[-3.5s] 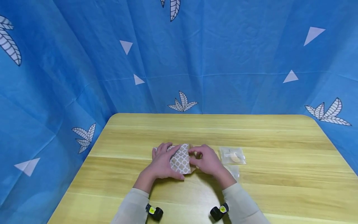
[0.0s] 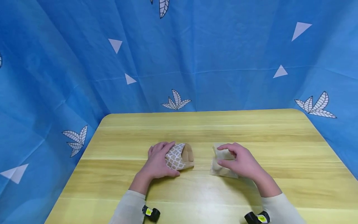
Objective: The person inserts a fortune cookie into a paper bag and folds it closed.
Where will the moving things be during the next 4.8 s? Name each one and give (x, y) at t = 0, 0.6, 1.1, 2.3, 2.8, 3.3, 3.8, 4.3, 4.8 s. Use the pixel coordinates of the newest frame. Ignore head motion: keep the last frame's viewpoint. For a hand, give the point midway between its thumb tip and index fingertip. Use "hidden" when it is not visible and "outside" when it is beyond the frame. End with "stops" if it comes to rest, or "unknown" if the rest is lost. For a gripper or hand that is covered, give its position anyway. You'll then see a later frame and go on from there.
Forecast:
wrapped fortune cookie: (223, 169) (224, 168) (224, 169) (216, 172) stops
right hand: (218, 155) (230, 161) (232, 166) (226, 173) (222, 171) stops

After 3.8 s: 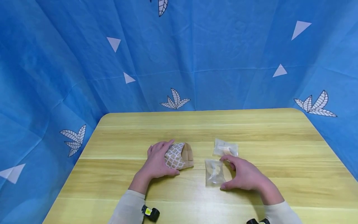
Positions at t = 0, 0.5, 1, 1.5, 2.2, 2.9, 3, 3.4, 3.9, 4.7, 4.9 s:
wrapped fortune cookie: (215, 172) (216, 172) (214, 170) (209, 166) (200, 158) (195, 154) (195, 154) (194, 155) (193, 154) (190, 156) (189, 157)
right hand: (220, 172) (221, 173) (221, 172) (216, 166) (206, 158) (201, 154) stops

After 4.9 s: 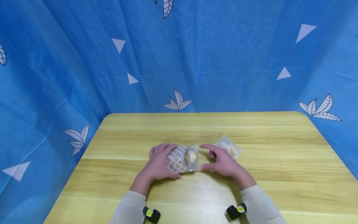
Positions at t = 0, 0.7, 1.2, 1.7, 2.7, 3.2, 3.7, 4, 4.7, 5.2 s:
right hand: (201, 156) (194, 156) (192, 157) (187, 158) (215, 148) (234, 147) (235, 154) (233, 159) (233, 149) (231, 149)

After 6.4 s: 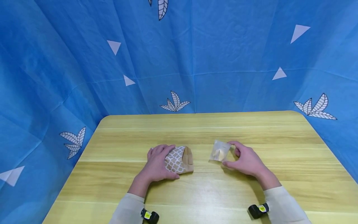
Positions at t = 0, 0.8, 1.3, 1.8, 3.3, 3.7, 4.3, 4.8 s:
wrapped fortune cookie: (220, 151) (207, 155) (201, 158) (195, 160) (191, 159) (190, 160) (190, 160) (187, 160)
right hand: (224, 154) (213, 157) (205, 158) (200, 159) (198, 157) (195, 159) (199, 158) (196, 158)

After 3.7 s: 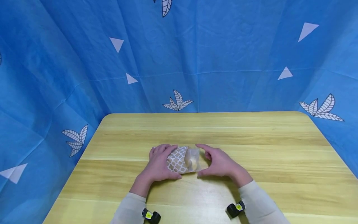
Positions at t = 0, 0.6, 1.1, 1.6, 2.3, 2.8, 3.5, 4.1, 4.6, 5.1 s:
patterned paper bag: (174, 160) (174, 160) (175, 160) (174, 160) (175, 159) (175, 160) (178, 160) (177, 161) (177, 168) (180, 170)
right hand: (197, 159) (201, 158) (198, 158) (194, 158) (193, 158) (191, 158) (191, 157) (194, 153) (203, 149) (204, 151)

